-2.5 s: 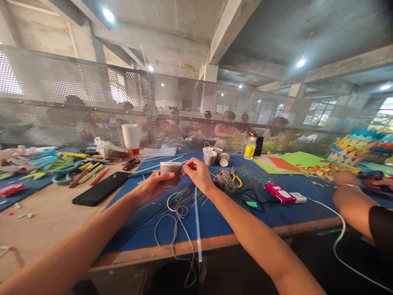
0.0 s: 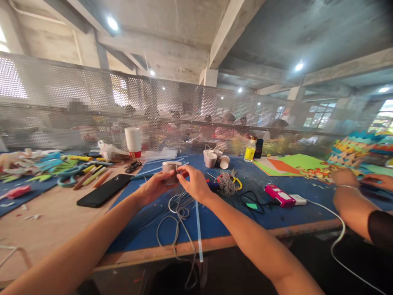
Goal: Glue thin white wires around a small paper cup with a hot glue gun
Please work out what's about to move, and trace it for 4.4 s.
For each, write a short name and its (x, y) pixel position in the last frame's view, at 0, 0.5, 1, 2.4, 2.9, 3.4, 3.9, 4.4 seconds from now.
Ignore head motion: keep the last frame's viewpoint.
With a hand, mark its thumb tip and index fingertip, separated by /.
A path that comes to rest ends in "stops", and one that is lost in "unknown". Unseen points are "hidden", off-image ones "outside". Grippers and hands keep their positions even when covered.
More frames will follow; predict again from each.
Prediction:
blue hot glue gun with long glue stick: (202, 186) (202, 186) (202, 186) (198, 167) (191, 173) stops
right hand: (178, 176)/(176, 171) (178, 181)/(172, 171) (202, 185)/(204, 182) (197, 171)/(199, 170) (189, 180)/(190, 180) (188, 180)/(196, 183) stops

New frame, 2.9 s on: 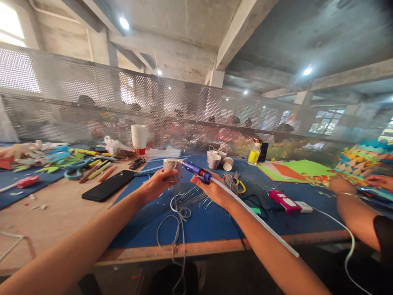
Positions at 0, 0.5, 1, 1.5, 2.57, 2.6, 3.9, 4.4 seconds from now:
left hand: (178, 171)/(181, 169) (180, 173)/(182, 170) (179, 173)/(181, 169) (174, 171)/(181, 167) (177, 171)/(180, 169) (178, 171)/(181, 170) (181, 178)/(182, 173) (182, 178)/(183, 169)

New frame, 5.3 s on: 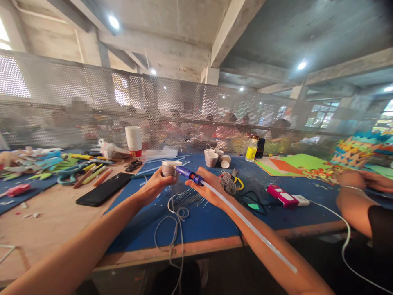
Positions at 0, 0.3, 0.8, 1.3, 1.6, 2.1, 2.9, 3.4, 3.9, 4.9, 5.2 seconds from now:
blue hot glue gun with long glue stick: (192, 175) (192, 175) (193, 175) (193, 174) (193, 174) (194, 174) (196, 172) (197, 174) (200, 182) (196, 187) (196, 187)
left hand: (178, 178)/(179, 167) (178, 178)/(179, 168) (178, 178)/(178, 170) (177, 177)/(178, 169) (176, 178)/(178, 169) (176, 178)/(178, 170) (174, 176)/(178, 170) (170, 170)/(172, 165) (172, 171)/(174, 165) (179, 173)/(183, 169) (179, 175)/(184, 169)
right hand: (186, 182)/(195, 183) (187, 182)/(195, 183) (187, 182)/(195, 182) (188, 181)/(196, 182) (188, 181)/(196, 182) (189, 180)/(198, 182) (190, 179)/(199, 181) (200, 182)/(203, 174) (208, 190)/(204, 182) (183, 171)/(186, 172) (187, 165)/(189, 168)

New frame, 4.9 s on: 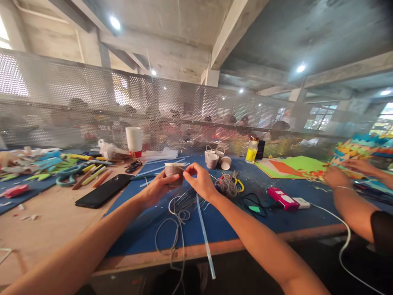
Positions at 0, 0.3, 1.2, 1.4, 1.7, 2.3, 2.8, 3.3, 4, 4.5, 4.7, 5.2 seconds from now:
right hand: (184, 173)/(186, 174) (188, 167)/(190, 170) (190, 167)/(192, 170) (190, 168)/(192, 170) stops

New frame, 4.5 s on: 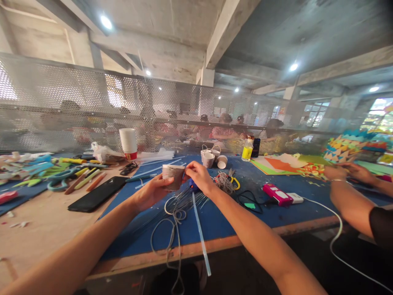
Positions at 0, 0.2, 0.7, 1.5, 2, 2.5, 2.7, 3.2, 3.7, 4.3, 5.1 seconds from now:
small paper cup wrapped in cord: (173, 176) (173, 177) (172, 176) (172, 174) (167, 174) stops
blue hot glue gun with long glue stick: (193, 188) (193, 188) (193, 188) (193, 188) (193, 188) (193, 188) (193, 188) (193, 188) (190, 180) (168, 163) (184, 168)
left hand: (175, 179)/(185, 173) (175, 178)/(184, 174) (173, 178)/(183, 174) (171, 175)/(180, 170) (173, 175)/(177, 171) (173, 175)/(178, 173) (172, 174)/(177, 174) (174, 177)/(175, 172) stops
right hand: (185, 170)/(187, 171) (185, 170)/(187, 171) (184, 171)/(186, 171) (181, 171)/(184, 169) (176, 176)/(176, 175) (177, 182)/(169, 177) (178, 181)/(169, 176) (202, 188)/(203, 183) (203, 185)/(201, 177) (190, 178)/(191, 178) (186, 181)/(192, 184)

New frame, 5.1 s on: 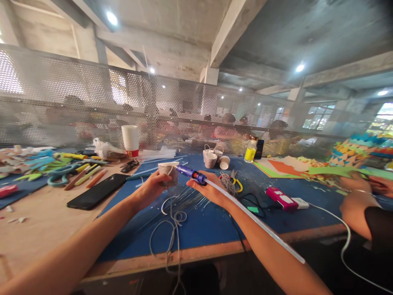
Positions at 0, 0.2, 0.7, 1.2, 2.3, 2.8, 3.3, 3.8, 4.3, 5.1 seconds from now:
blue hot glue gun with long glue stick: (193, 175) (197, 175) (201, 175) (201, 176) (200, 177) (200, 177) (201, 176) (202, 177) (205, 176) (207, 174)

